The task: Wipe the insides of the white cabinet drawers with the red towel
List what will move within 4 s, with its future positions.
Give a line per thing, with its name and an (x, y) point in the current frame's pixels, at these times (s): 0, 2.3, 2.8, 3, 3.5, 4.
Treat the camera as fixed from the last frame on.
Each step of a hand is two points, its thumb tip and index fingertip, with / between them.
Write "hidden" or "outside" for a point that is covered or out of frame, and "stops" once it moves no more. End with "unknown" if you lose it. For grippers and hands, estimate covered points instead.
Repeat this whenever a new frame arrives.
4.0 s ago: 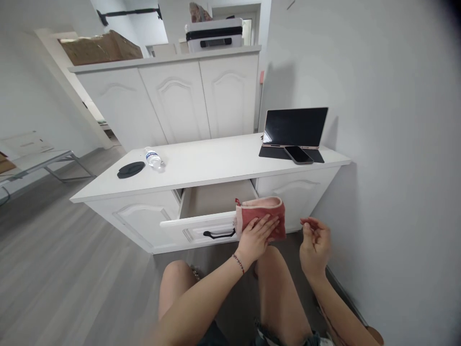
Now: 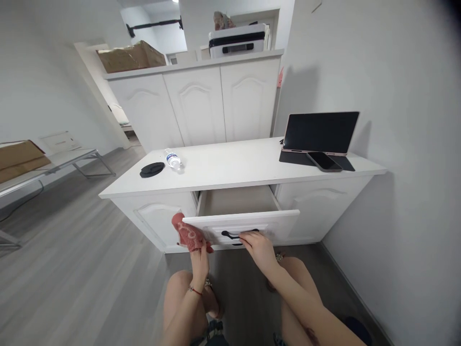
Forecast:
red towel: (190, 235) (230, 261) (228, 262) (227, 262) (225, 263) (219, 256)
white drawer with black handle: (239, 219) (236, 201) stops
left hand: (205, 240)/(210, 245) (230, 252)/(228, 246) unknown
right hand: (242, 238)/(237, 237) (247, 276)/(246, 269) (246, 277)/(244, 272) (246, 277)/(240, 270) (246, 231)/(241, 229) (242, 234)/(238, 227)

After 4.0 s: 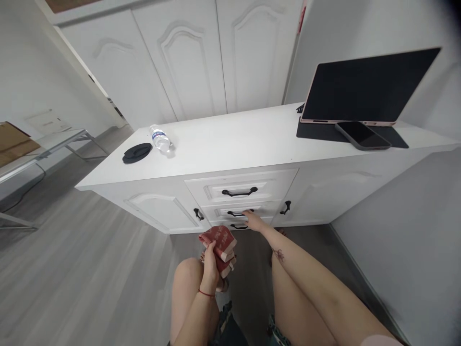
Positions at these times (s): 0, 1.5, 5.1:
red towel: (220, 248) (177, 258) hidden
white drawer with black handle: (241, 211) (245, 234) (251, 251)
left hand: (217, 241)/(219, 238) (168, 275)/(170, 248) unknown
right hand: (246, 221)/(241, 214) (251, 253)/(247, 251) (250, 290)/(241, 278)

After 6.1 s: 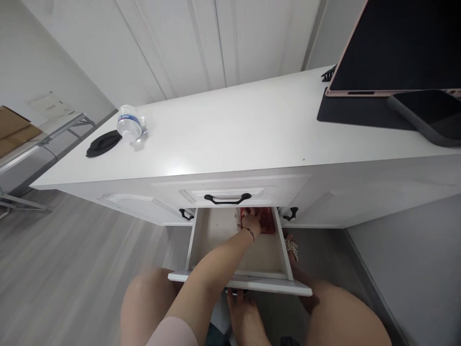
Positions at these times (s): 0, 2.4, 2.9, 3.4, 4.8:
red towel: (257, 220) hidden (237, 220) (240, 216) (237, 227)
right hand: (236, 307)/(229, 291) (233, 292)/(227, 281) (236, 296)/(229, 286) (233, 297)/(228, 285) (238, 294)/(232, 285)

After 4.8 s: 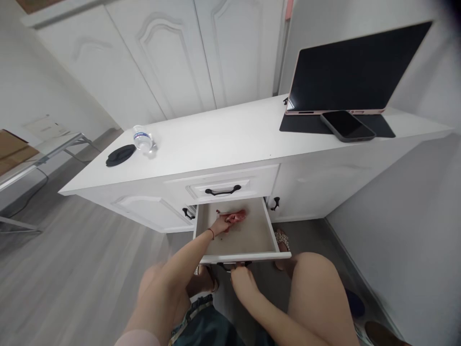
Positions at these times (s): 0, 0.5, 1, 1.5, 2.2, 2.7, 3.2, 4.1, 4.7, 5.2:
red towel: (233, 219) (212, 228) (152, 251) (185, 223) (214, 224) (232, 222) (251, 219) (253, 230) (249, 235) (226, 235)
white drawer with black handle: (236, 245) (236, 243) (232, 232) (231, 222) (240, 220) (231, 222) (222, 225) (231, 223) stops
left hand: (233, 222)/(234, 220) (206, 230)/(209, 223) (150, 256)/(146, 244) (193, 233)/(188, 222) (231, 233)/(227, 219) unknown
right hand: (238, 273)/(233, 269) (239, 273)/(234, 271) (234, 255)/(231, 253) (236, 242)/(231, 240) (237, 255)/(231, 236) unknown

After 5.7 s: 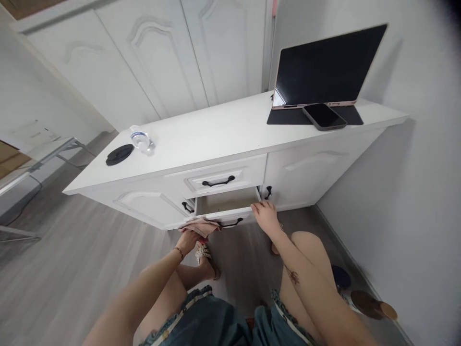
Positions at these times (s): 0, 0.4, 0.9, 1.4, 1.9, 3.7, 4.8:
red towel: (201, 227) (207, 222) (222, 217) (228, 213) (231, 216) hidden (194, 222)
white drawer with black handle: (226, 211) (228, 210) (227, 208) (226, 207) (226, 208) (224, 204) (220, 202)
left hand: (197, 234)/(207, 229) (201, 233)/(214, 225) (216, 230)/(225, 224) (224, 225)/(232, 224) (229, 229)/(239, 217) unknown
right hand: (253, 205)/(252, 206) (252, 205)/(252, 207) (252, 204)/(253, 206) (252, 203)/(253, 206) (254, 203)/(254, 199) (228, 213)/(226, 212) (231, 248)/(229, 246)

